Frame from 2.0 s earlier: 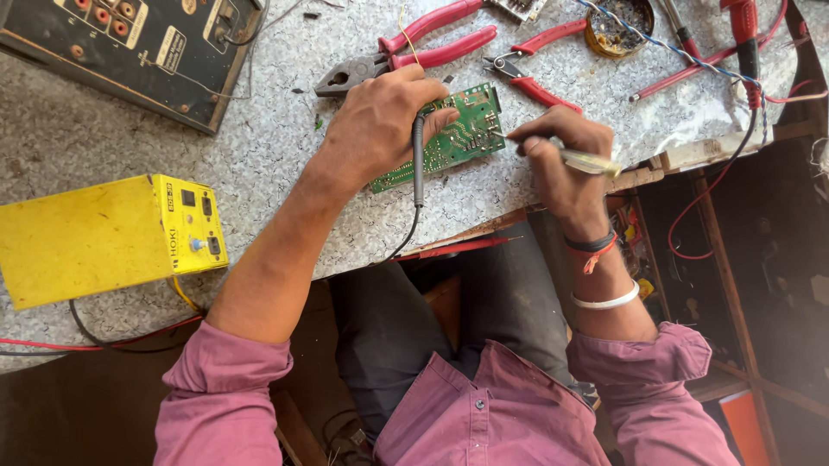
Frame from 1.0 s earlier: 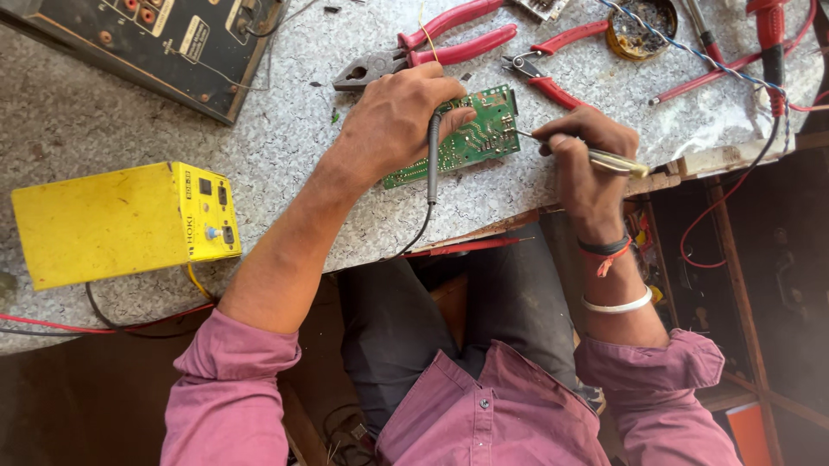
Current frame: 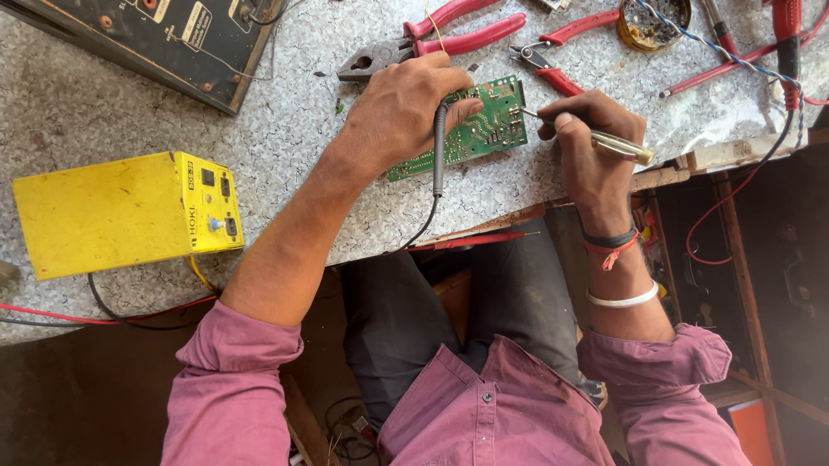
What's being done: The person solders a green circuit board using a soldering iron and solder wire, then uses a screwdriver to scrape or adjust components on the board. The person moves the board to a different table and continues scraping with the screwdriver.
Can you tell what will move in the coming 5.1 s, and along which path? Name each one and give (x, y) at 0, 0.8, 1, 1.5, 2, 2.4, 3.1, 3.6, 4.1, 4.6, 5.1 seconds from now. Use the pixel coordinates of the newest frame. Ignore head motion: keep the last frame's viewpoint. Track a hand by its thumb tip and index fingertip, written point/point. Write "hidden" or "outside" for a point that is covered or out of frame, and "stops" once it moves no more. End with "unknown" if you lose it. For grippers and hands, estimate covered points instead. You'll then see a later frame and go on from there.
green circuit board: (461, 129) (461, 128) (460, 129) (459, 138) (453, 144) (449, 142) (456, 144) stops
screwdriver with translucent yellowish handle: (597, 137) (599, 136) (592, 133) (582, 130) (565, 100) (567, 105) (573, 96) (596, 94) stops
black multimeter probe: (439, 151) (439, 150) (439, 150) (432, 153) (412, 149) (414, 163) (426, 162) (436, 159) (440, 161) stops
left hand: (482, 110)/(465, 91) (483, 108)/(465, 89) (481, 109)/(465, 89) (476, 115)/(459, 98) (484, 101)/(487, 66) (470, 116)/(479, 89) (476, 116)/(477, 95) (481, 120)/(484, 93) stops
right hand: (566, 114)/(545, 108) (568, 111)/(547, 110) (566, 110)/(546, 106) (547, 109)/(551, 86) (535, 114)/(538, 100) (532, 125)/(533, 110) (534, 120)/(533, 109) (542, 111)/(542, 105) stops

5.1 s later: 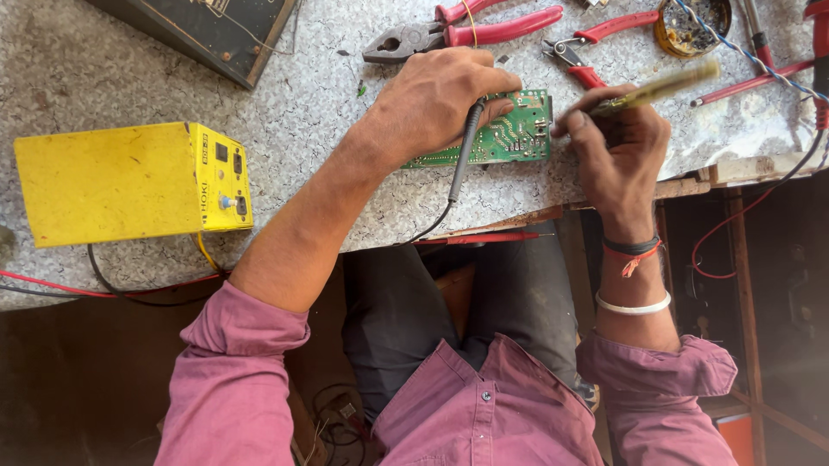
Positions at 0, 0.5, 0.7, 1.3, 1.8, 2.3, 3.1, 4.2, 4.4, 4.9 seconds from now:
screwdriver with translucent yellowish handle: (631, 100) (632, 105) (630, 112) (649, 112) (619, 79) (634, 126) stops
right hand: (573, 112)/(572, 105) (574, 112)/(577, 104) (573, 114)/(578, 106) (583, 116)/(583, 106) (576, 106)/(578, 104) (582, 125)/(572, 119) (586, 127)/(572, 127) stops

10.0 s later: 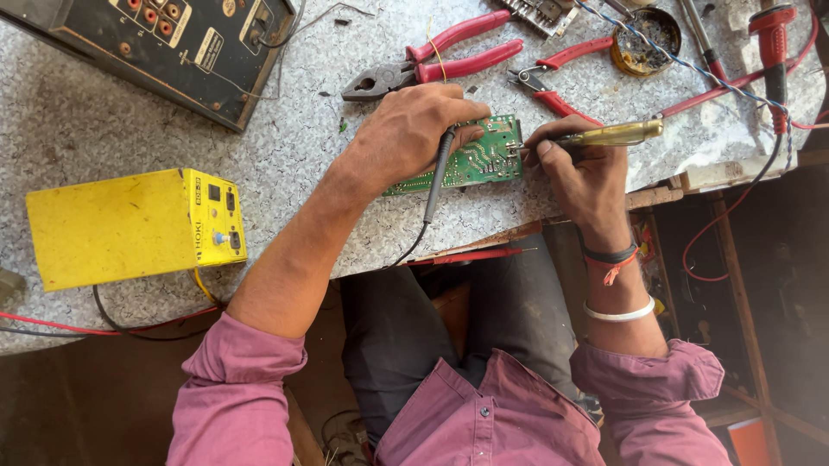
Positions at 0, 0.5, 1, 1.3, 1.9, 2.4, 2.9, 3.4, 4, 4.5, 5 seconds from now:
screwdriver with translucent yellowish handle: (592, 137) (595, 134) (594, 139) (594, 139) (600, 141) (600, 142) (602, 145) (603, 145) (604, 145) (603, 149) (603, 153)

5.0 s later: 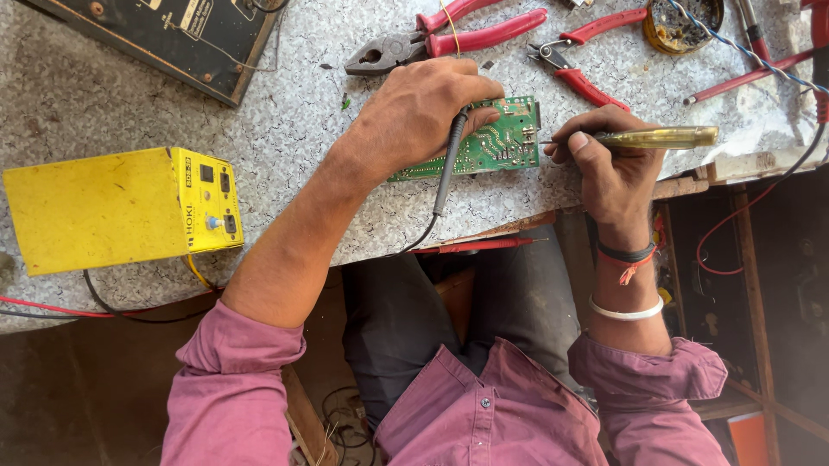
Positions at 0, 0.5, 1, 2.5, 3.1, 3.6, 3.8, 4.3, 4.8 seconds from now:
green circuit board: (468, 138) (467, 139) (469, 136) (468, 115) stops
screwdriver with translucent yellowish handle: (628, 138) (629, 140) (633, 137) (579, 146) (575, 148) stops
black multimeter probe: (449, 163) (453, 163) (457, 161) (460, 278) stops
left hand: (497, 120)/(495, 91) (499, 119)/(493, 93) (497, 114)/(481, 88) (493, 101)/(480, 34) stops
right hand: (575, 132)/(565, 133) (577, 133)/(564, 139) (580, 134)/(573, 129) (538, 133)/(534, 120) (538, 136)/(530, 125) stops

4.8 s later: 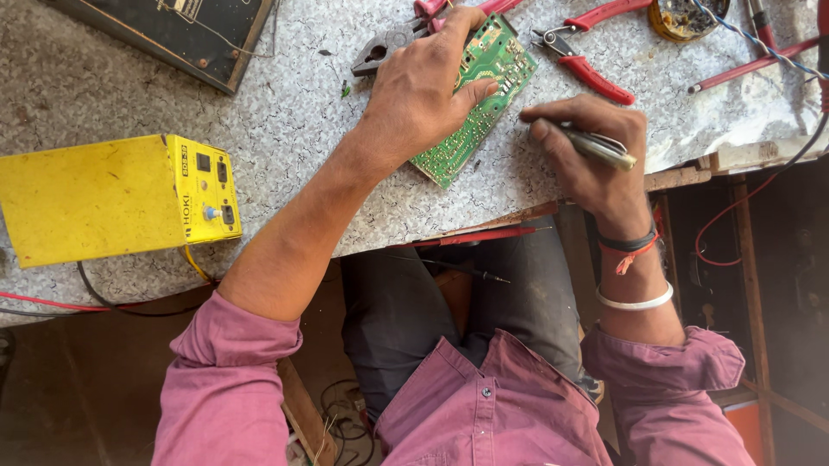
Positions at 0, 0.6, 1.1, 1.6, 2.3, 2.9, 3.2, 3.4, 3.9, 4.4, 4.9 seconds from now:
green circuit board: (470, 101) (470, 100) (469, 101) (469, 100) (468, 103) (467, 103) (466, 101) (466, 102) (486, 74) (513, 90) (513, 83)
screwdriver with translucent yellowish handle: (575, 138) (574, 142) (571, 141) (573, 137) (578, 133) (573, 134) (564, 137) (562, 139) (593, 95) (596, 99) (594, 105)
left hand: (495, 87)/(479, 18) (494, 86)/(479, 17) (493, 86)/(478, 17) (493, 86)/(476, 17) (492, 88)/(475, 19) (491, 86)/(474, 15) (492, 84)/(474, 12) (491, 84)/(474, 13) (484, 39)/outside (501, 70)/outside (489, 56)/outside
right hand: (537, 124)/(530, 112) (535, 129)/(529, 115) (536, 122)/(530, 112) (535, 123)/(530, 112) (537, 127)/(531, 109) (536, 126)/(529, 109) (533, 125)/(527, 109) (533, 128)/(527, 112) (555, 69)/(550, 53) (554, 72)/(550, 78) (544, 100)/(548, 69)

